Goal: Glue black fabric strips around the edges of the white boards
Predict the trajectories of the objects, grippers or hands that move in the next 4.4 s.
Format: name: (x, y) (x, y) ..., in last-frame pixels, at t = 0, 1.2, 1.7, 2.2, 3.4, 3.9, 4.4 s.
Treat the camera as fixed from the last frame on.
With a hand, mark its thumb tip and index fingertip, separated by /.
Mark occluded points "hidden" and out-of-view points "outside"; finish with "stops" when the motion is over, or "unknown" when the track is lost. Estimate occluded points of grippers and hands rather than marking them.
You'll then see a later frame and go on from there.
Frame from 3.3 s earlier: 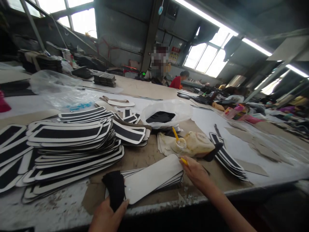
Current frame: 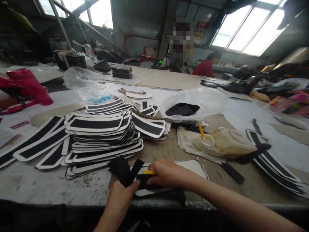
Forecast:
yellow-handled glue brush: (150, 173) (197, 166) (196, 167) (210, 173) (260, 209) outside (244, 177)
bundle of black fabric strips: (124, 171) hidden hidden (116, 177) hidden hidden (117, 175)
white rounded board: (175, 177) (175, 177) (175, 177) (175, 177) (177, 179) (284, 151) (269, 158)
black fabric strip: (162, 183) (162, 180) (162, 179) (162, 179) (177, 181) (284, 151) (269, 158)
right hand: (152, 183)/(154, 179) (190, 169)/(193, 172) (191, 168)/(194, 171) (207, 168)/(206, 176) (247, 184)/(244, 194) outside (259, 160)/(225, 172)

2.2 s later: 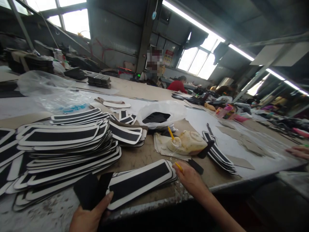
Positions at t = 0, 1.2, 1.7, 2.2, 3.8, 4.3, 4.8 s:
yellow-handled glue brush: (179, 168) (207, 185) (245, 168) (195, 163) (157, 194) (160, 203) (152, 178)
bundle of black fabric strips: (91, 190) hidden hidden (93, 186) hidden hidden (73, 215)
white rounded board: (141, 184) (154, 180) (224, 144) (218, 151) stops
black fabric strip: (141, 184) (154, 182) (224, 144) (218, 151) stops
right hand: (177, 165)/(176, 171) (198, 168)/(199, 177) (250, 151)/(250, 158) (201, 149)/(185, 163) (148, 198)/(148, 205) (150, 190)/(151, 201) (144, 181)/(151, 188)

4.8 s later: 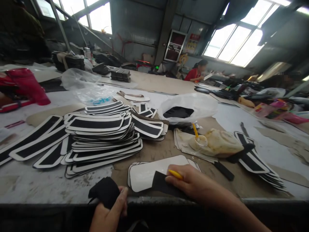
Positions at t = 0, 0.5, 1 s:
yellow-handled glue brush: (176, 175) (143, 167) (187, 164)
bundle of black fabric strips: (105, 192) (117, 170) (118, 169)
black fabric strip: (168, 185) (155, 179) (158, 174)
left hand: (126, 185)/(127, 189) (135, 172)/(132, 183) (134, 173)/(126, 185)
right hand: (168, 176)/(175, 184) (144, 172)/(143, 172) (179, 167)/(182, 172)

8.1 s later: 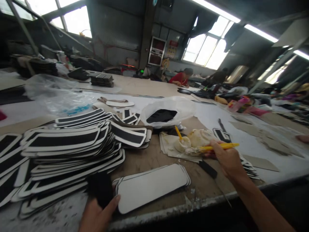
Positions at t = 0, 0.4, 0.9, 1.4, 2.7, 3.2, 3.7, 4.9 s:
yellow-handled glue brush: (212, 148) (151, 188) (161, 188) (178, 179) (131, 216) (147, 225) (167, 186) (169, 179)
bundle of black fabric strips: hidden (98, 190) (97, 191) (97, 191) outside outside outside (105, 186)
black fabric strip: hidden hidden hidden hidden (95, 224) (129, 218) (159, 204) (146, 193)
right hand: (206, 141)/(205, 145) (151, 177)/(148, 184) (155, 177)/(155, 183) (174, 170)/(174, 176) (108, 227)/(118, 229) (132, 204)/(141, 212) (150, 191)/(157, 197) (164, 184)/(168, 186)

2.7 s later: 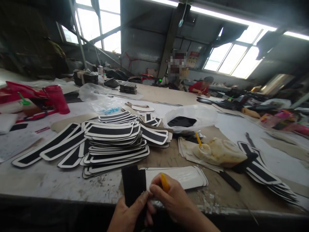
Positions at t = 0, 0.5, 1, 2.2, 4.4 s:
yellow-handled glue brush: (165, 184) (177, 192) (191, 172) (191, 174) (211, 171)
bundle of black fabric strips: (132, 184) (141, 200) (129, 196) (137, 168) (135, 170)
black fabric strip: (141, 182) (161, 187) (185, 183) (169, 181) (173, 180)
left hand: (149, 190)/(153, 206) (161, 210)/(164, 222) (145, 205)/(145, 223) (148, 177)/(143, 190) (148, 177)/(144, 187)
right hand: (151, 185)/(155, 191) (166, 176)/(170, 185) (178, 172)/(182, 179) (186, 176)/(189, 179) (198, 170)/(206, 175)

